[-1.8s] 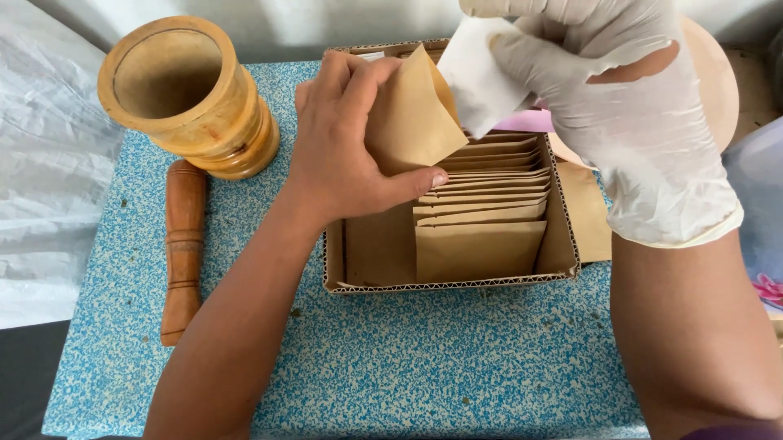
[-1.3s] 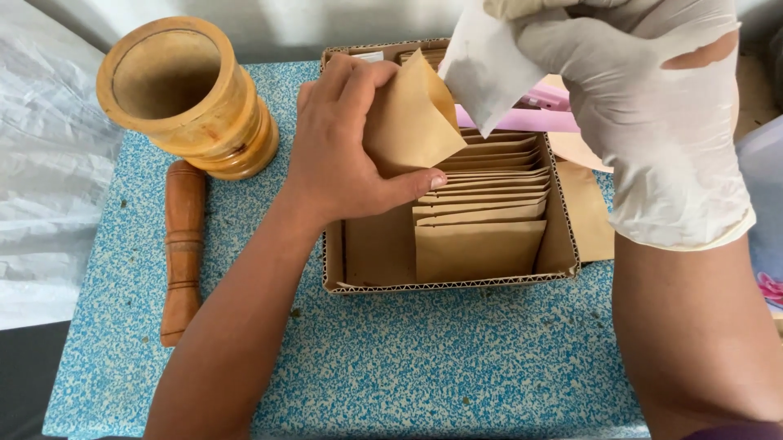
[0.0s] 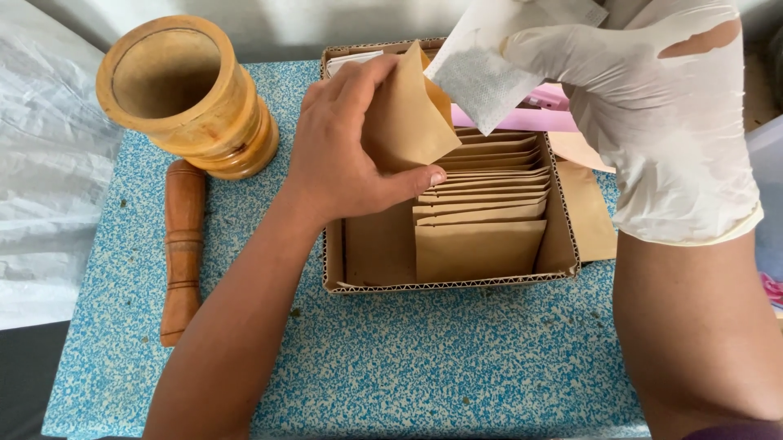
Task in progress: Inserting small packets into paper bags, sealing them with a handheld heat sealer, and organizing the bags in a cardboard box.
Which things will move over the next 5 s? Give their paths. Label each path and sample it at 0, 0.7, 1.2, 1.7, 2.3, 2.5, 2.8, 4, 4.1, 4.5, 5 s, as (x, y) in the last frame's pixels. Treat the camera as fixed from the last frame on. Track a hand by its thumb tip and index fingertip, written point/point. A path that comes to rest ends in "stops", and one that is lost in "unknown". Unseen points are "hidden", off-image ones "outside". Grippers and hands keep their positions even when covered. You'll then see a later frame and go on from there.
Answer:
brown paper bag: (405, 116) (408, 116) (409, 114) (409, 116) (411, 116) (414, 116) (414, 116) (416, 115) (411, 114) (414, 110) (420, 102)
small white tea packet: (499, 59) (482, 56) (474, 54) (466, 64) (458, 76) (456, 82) (457, 85) (454, 89) (448, 70) (458, 90) hidden
left hand: (441, 174)/(400, 65) (441, 183)/(400, 69) (444, 178)/(399, 56) (446, 176)/(400, 60) (444, 177)/(401, 52) (442, 181)/(402, 55) (443, 181)/(401, 53) (443, 169)/(401, 52) (444, 168)/(400, 52) (451, 169)/(401, 51) (451, 165)/(395, 45)
right hand: (505, 33)/(553, 22) (520, 51)/(519, 23) (472, 90)/(472, 70) (451, 84)/(452, 60) (477, 63)/(452, 49) (472, 72)/(447, 65) (470, 74)/(453, 58) (447, 68)/(440, 25) (448, 93)/(443, 12) (421, 135)/(407, 30) (439, 107)/(414, 26)

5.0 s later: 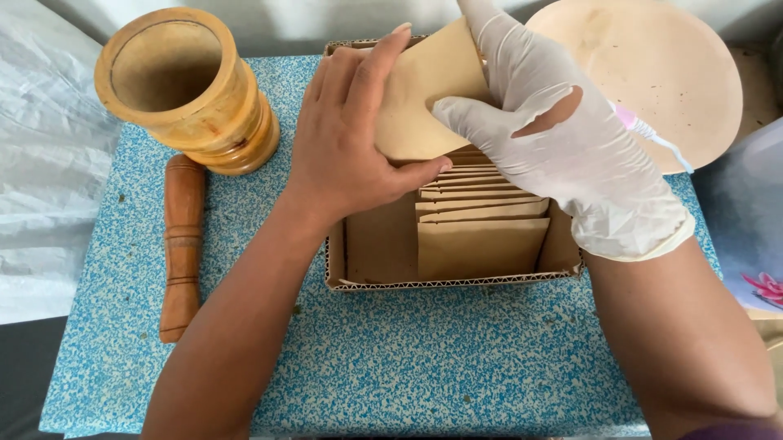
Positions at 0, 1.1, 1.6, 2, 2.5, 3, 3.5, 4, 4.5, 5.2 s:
brown paper bag: (425, 97) (423, 96) (419, 89) (407, 99) (416, 111) (412, 103) (408, 99) (404, 105) (407, 101) (436, 94)
left hand: (455, 162)/(401, 38) (449, 158)/(396, 35) (448, 155)/(391, 32) (453, 159)/(392, 28) (456, 170)/(406, 39) (456, 162)/(391, 33) (456, 159)/(386, 29) (456, 162)/(392, 31) (448, 139)/(393, 40) (445, 148)/(410, 42)
right hand: (445, 101)/(421, 18) (457, 89)/(475, 39) (462, 88)/(472, 98) (457, 101)/(457, 19) (461, 82)/(436, 27) (467, 87)/(433, 23) (483, 92)/(447, 97) (441, 130)/outside (427, 129)/(432, 11) (435, 130)/outside

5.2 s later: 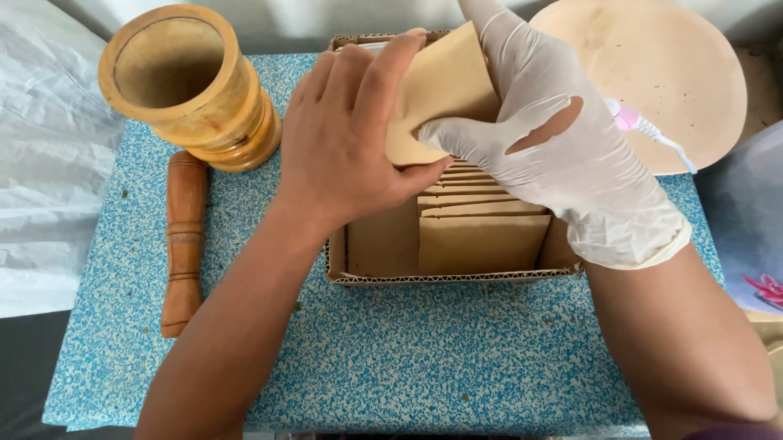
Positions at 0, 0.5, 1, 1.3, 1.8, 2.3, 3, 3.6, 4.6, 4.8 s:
brown paper bag: (438, 94) (426, 82) (425, 90) (412, 88) (409, 89) (405, 83) (399, 76) (430, 140) (434, 116) (425, 118)
left hand: (446, 148)/(412, 42) (448, 146)/(387, 31) (451, 145)/(393, 37) (454, 146)/(376, 37) (454, 151)/(375, 51) (456, 148)/(368, 54) (452, 139)/(355, 43) (413, 96)/(403, 57) (467, 164)/(380, 31) (467, 165)/(373, 40)
right hand: (436, 130)/outside (444, 105)/(460, 14) (439, 123)/(426, 16) (487, 81)/(464, 82) (452, 94)/(470, 63) (446, 90)/(434, 53) (441, 78)/(445, 26) (468, 92)/(458, 22) (464, 70)/(457, 16) (453, 78)/(456, 26)

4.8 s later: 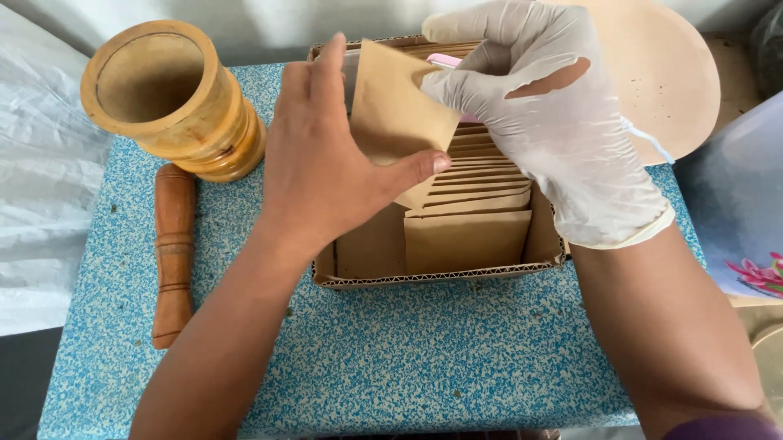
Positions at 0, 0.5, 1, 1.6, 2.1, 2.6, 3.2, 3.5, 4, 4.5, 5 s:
brown paper bag: (399, 120) (392, 110) (388, 108) (394, 107) (392, 103) (397, 104) (394, 103) (395, 100) (377, 140) (394, 137) (388, 147)
pink handheld heat sealer: (448, 62) (448, 62) (488, 93) (468, 52) (433, 74) (422, 76) (421, 76) (425, 75) (418, 109) (417, 107) (412, 123)
left hand: (443, 164)/(344, 46) (450, 166)/(340, 49) (429, 165)/(359, 67) (429, 171)/(358, 80) (424, 155)/(348, 56) (424, 156)/(353, 37) (425, 151)/(353, 33) (439, 166)/(357, 32) (394, 105)/(384, 47) (406, 113)/(389, 62) (395, 143)/(379, 84)
right hand: (422, 79)/(421, 30) (408, 79)/(416, 32) (462, 90)/(465, 46) (431, 74)/(427, 39) (423, 73)/(404, 72) (406, 69)/(391, 63) (409, 71)/(390, 59) (411, 64)/(394, 61) (397, 89)/(382, 82) (417, 82)/(457, 142) (405, 92)/(453, 159)

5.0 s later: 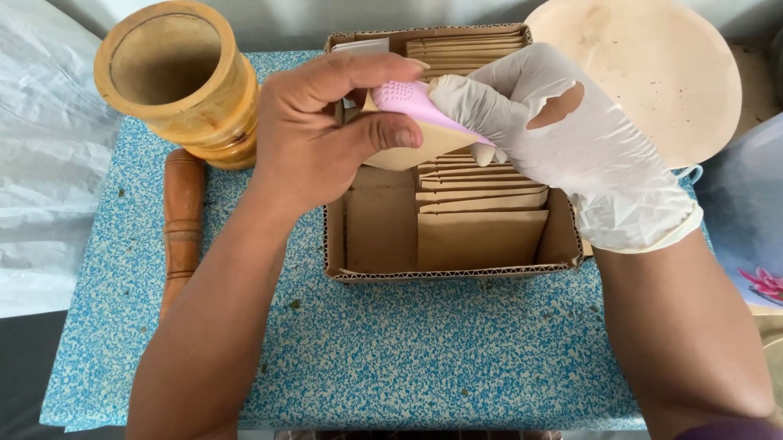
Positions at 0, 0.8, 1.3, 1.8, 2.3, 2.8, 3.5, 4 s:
brown paper bag: (414, 137) (401, 138) (400, 121) (404, 118) (405, 125) stops
pink handheld heat sealer: (438, 114) (437, 83) (432, 75) (437, 65) (437, 72) (433, 77) stops
left hand: (421, 134)/(408, 72) (430, 126)/(400, 28) (432, 117)/(396, 27) (427, 114)/(381, 18) (430, 121)/(377, 21) (430, 119)/(377, 23) (425, 107)/(402, 32) (422, 108)/(392, 18)
right hand: (434, 81)/(477, 152) (437, 53)/(482, 132) (439, 46)/(475, 132) (449, 39)/(481, 122) (443, 47)/(480, 129) (439, 52)/(476, 130) (442, 52)/(469, 130) (438, 58)/(474, 130)

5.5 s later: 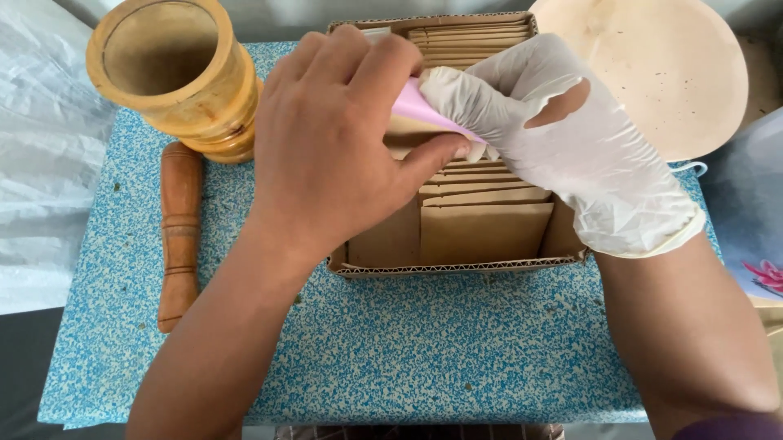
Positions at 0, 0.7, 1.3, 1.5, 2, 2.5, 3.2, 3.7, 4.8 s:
brown paper bag: (412, 132) (419, 132) (448, 81) (457, 120) (429, 137) (430, 131) (419, 129) (417, 125) (416, 124)
pink handheld heat sealer: (434, 112) (432, 100) (525, 41) (507, 63) (467, 72) (455, 81) (434, 88) (438, 88) (455, 80)
left hand: (477, 142)/(406, 82) (422, 115)/(426, 20) (423, 86)/outside (368, 32)/(375, 6) (420, 89)/(400, 41) (426, 80)/(407, 44) (448, 101)/(423, 48) (444, 103)/(424, 51) (429, 93)/(418, 43)
right hand: (426, 76)/(483, 147) (437, 68)/(472, 138) outside/(559, 65) (507, 6)/(557, 81) (466, 35)/(506, 110) (451, 46)/(498, 127) (432, 54)/(492, 129) (431, 50)/(490, 128) (463, 33)/(539, 88)

